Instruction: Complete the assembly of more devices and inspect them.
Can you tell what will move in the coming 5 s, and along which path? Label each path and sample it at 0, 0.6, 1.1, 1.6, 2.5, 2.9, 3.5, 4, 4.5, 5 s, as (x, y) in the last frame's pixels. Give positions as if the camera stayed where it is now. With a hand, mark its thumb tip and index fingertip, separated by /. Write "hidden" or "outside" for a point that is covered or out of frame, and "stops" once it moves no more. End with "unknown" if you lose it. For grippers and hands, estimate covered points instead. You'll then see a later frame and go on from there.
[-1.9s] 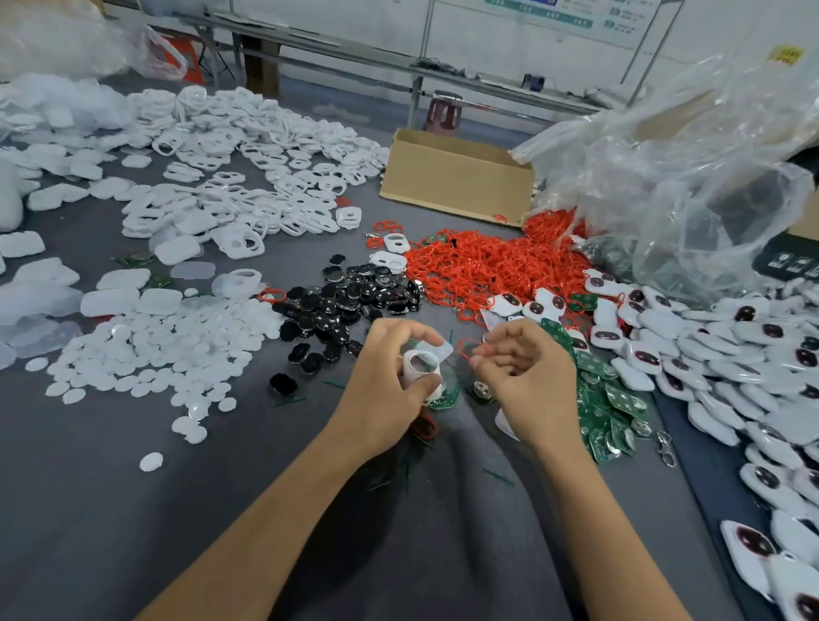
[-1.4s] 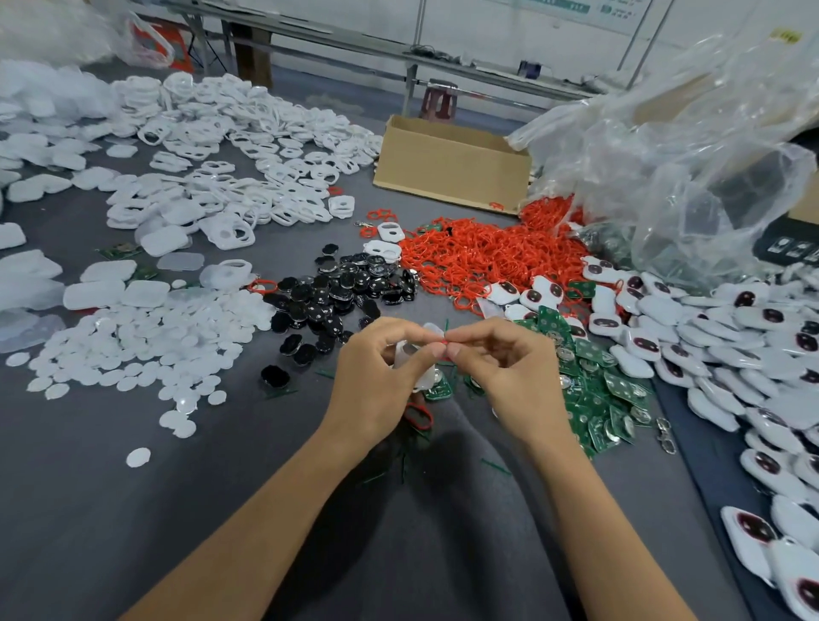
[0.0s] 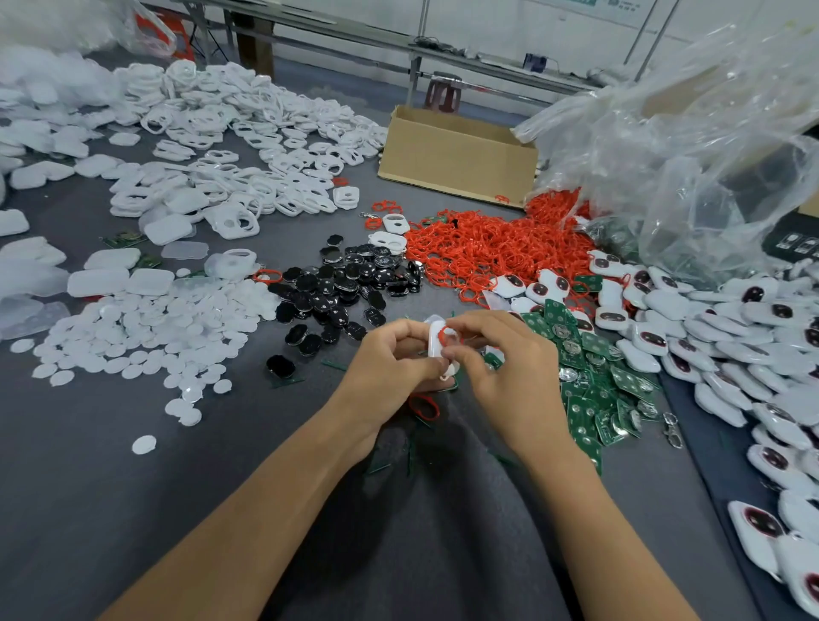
white plastic front shell: (440, 348) (444, 359) (438, 353) (443, 350) (437, 352) (431, 353) (437, 340) (476, 398) (451, 363) (441, 340)
red oval ring: (447, 337) (447, 339) (448, 334) (450, 329) (445, 332) (443, 331) (439, 330) (479, 398) (451, 357) (439, 329)
black oval button: hidden hidden hidden hidden hidden hidden hidden (367, 318) (449, 284) (481, 322)
left hand: (448, 363)/(446, 347) (444, 339)/(462, 348) (436, 331)/(453, 334) (442, 330)/(459, 337) (438, 335)/(452, 333) (429, 330)/(448, 322) (422, 324)/(440, 319) (463, 378)/(468, 397) (432, 342)/(450, 356) (429, 327)/(453, 325)
right hand: (451, 344)/(449, 325) (446, 355)/(451, 334) (442, 344)/(446, 324) (448, 337)/(455, 318) (447, 343)/(448, 329) (437, 343)/(436, 327) (459, 323)/(451, 316) (367, 321)/(371, 310) (448, 299)/(446, 274) (483, 342)/(480, 309)

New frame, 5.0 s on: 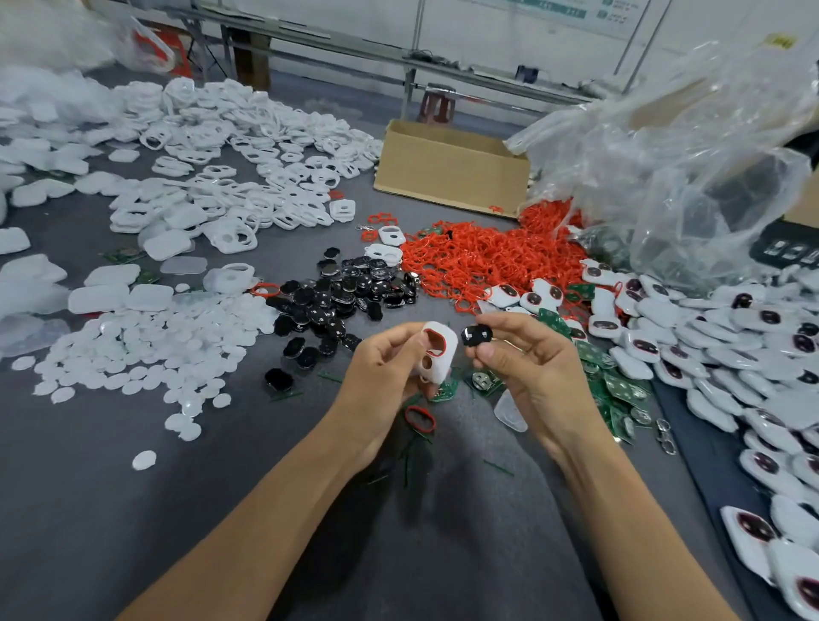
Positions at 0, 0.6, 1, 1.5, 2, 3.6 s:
white plastic front shell: (438, 352) (453, 373) (441, 351) (449, 355) (445, 358) (431, 352)
red oval ring: (435, 341) (457, 364) (442, 351) (449, 356) (446, 353) hidden
black oval button: (476, 334) (456, 364) (442, 352) (449, 357) hidden hidden
left hand: (425, 339)/(449, 337) (449, 360)/(460, 344) (441, 354)/(442, 339) (445, 360)/(444, 338) (441, 360)/(443, 347) (436, 350)/(456, 355)
right hand: (478, 354)/(475, 321) (479, 350)/(458, 343) (439, 361)/(446, 349) (452, 361)/(439, 336) (442, 361)/(476, 315) (434, 367)/(452, 316)

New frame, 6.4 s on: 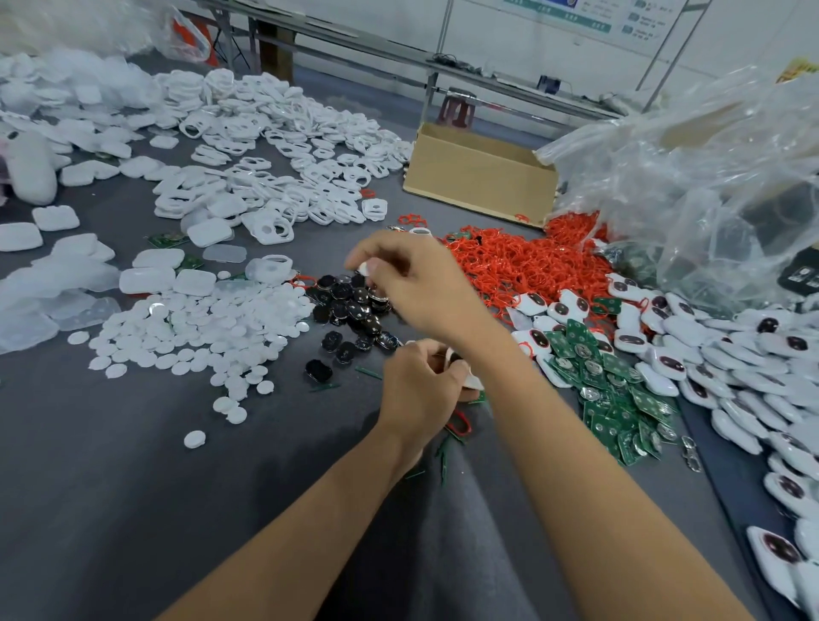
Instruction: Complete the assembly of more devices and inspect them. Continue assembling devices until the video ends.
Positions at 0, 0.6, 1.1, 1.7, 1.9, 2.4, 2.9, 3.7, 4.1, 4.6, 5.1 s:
white plastic front shell: (463, 374) (466, 362) (464, 366) (461, 360) (461, 359) (453, 360) (418, 342) (451, 354) (453, 353) (466, 360) (468, 363)
black oval button: hidden (454, 357) (458, 358) (453, 352) (452, 353) (441, 355) (406, 340) (439, 351) (442, 351) (455, 359) hidden
small white disc: (365, 270) (493, 351) (473, 365) (471, 364) (472, 362) (463, 364) (430, 344) (462, 356) (464, 355) (476, 364) hidden
translucent silicone pad: (469, 339) (469, 339) (469, 339) (469, 339) (469, 339) (469, 339) (463, 342) (500, 328) (499, 330) (501, 340) (476, 363)
left hand: (455, 367)/(465, 362) (456, 364)/(469, 357) (461, 366)/(471, 361) (466, 363)/(469, 355) (471, 364)/(469, 353) (455, 370)/(458, 354) (421, 351)/(425, 330) (459, 365)/(455, 347) (462, 372)/(458, 346) (479, 391)/(471, 349) (481, 398)/(478, 355)
right hand: (378, 264)/(351, 266) (494, 349)/(497, 344) (478, 374)/(477, 370) (485, 366)/(471, 360) (488, 364)/(474, 359) (547, 351)/(529, 339) (472, 346)/(446, 314) (496, 340)/(518, 325) (494, 343)/(500, 330) (493, 345)/(492, 326) (481, 358)/(482, 345)

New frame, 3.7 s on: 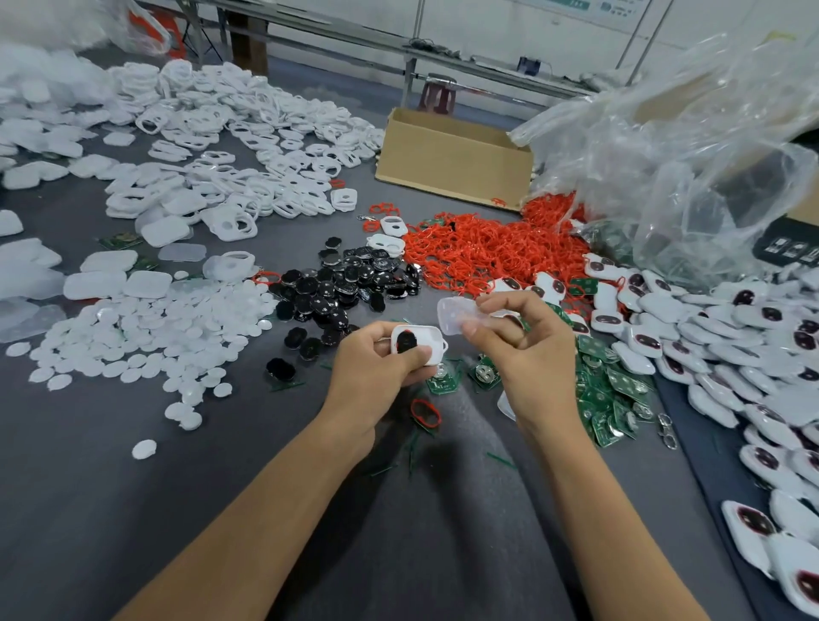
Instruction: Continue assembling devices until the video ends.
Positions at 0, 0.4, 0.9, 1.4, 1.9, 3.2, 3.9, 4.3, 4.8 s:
white plastic front shell: (418, 344) (421, 344) (434, 350) (436, 353) (435, 352) stops
black oval button: (406, 342) (409, 342) (422, 350) hidden hidden hidden hidden hidden hidden
translucent silicone pad: (459, 315) (460, 318) (462, 328) (439, 352) (435, 352) stops
green circuit board: hidden hidden hidden hidden hidden (554, 353) (489, 324) (481, 322) (487, 329)
left hand: (427, 356)/(423, 336) (431, 362)/(426, 336) (448, 381)/(439, 338) (450, 388)/(446, 344) (438, 344)/(448, 345) (423, 351)/(433, 342) (429, 352)/(433, 341) (436, 365)/(436, 340) (435, 369)/(439, 342)
right hand: (462, 328)/(482, 310) (460, 330)/(465, 318) (461, 333)/(458, 313) (448, 346)/(448, 334) (442, 350)/(448, 340) (537, 354)/(548, 346) (497, 327)/(493, 320) (488, 330)/(477, 306) (474, 347)/(486, 305)

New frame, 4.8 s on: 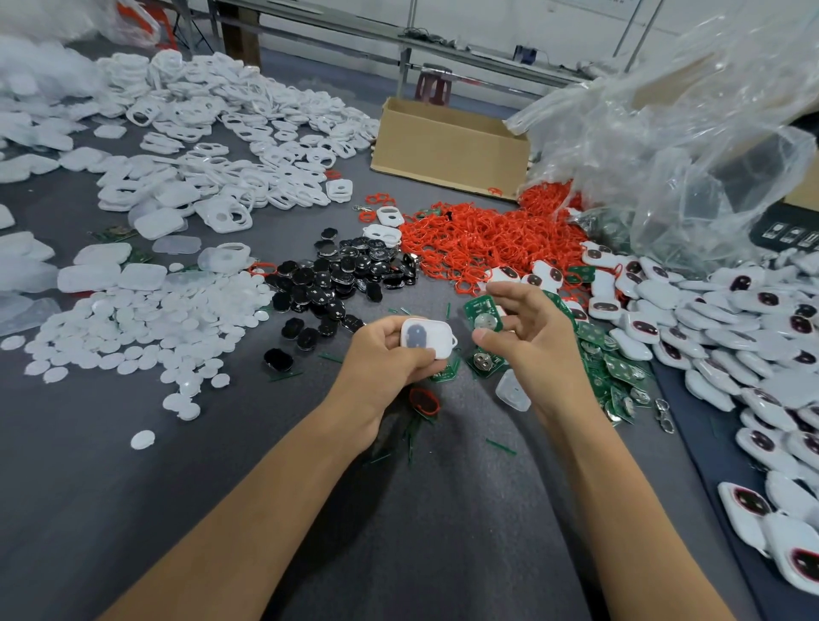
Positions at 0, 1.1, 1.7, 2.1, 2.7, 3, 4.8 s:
green circuit board: (484, 316) (429, 337) (430, 337) (431, 338) (430, 339) (428, 341) hidden
white plastic back cover: (88, 278) (88, 278) (88, 278) (88, 278) (88, 278) (88, 278) (63, 269)
left hand: (433, 357)/(436, 330) (432, 359)/(441, 332) (433, 353)/(441, 331) (428, 339)/(441, 332) stops
right hand: (472, 335)/(483, 292) (435, 346)/(434, 327) (441, 344)/(436, 324) (438, 344)/(436, 329) (436, 346)/(433, 330) (437, 351)/(433, 334) (83, 265)/(80, 245)

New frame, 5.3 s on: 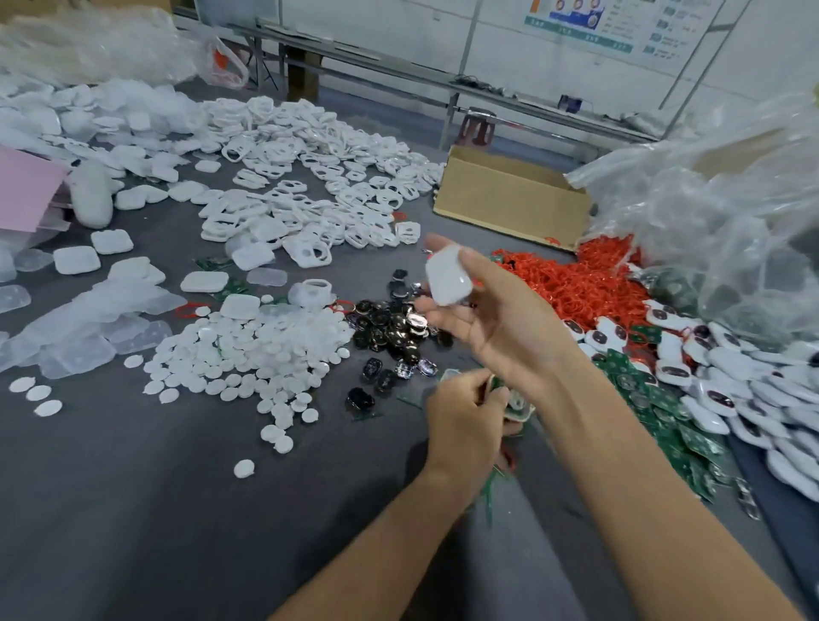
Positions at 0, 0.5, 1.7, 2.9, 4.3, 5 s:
white plastic back cover: (448, 275) (615, 384) (570, 402) (535, 406) (538, 405) hidden
right hand: (454, 253)/(422, 240) (592, 367)/(579, 352) (535, 405)/(541, 360) (503, 412)/(502, 374) (533, 381)/(530, 390) (523, 401)/(531, 375)

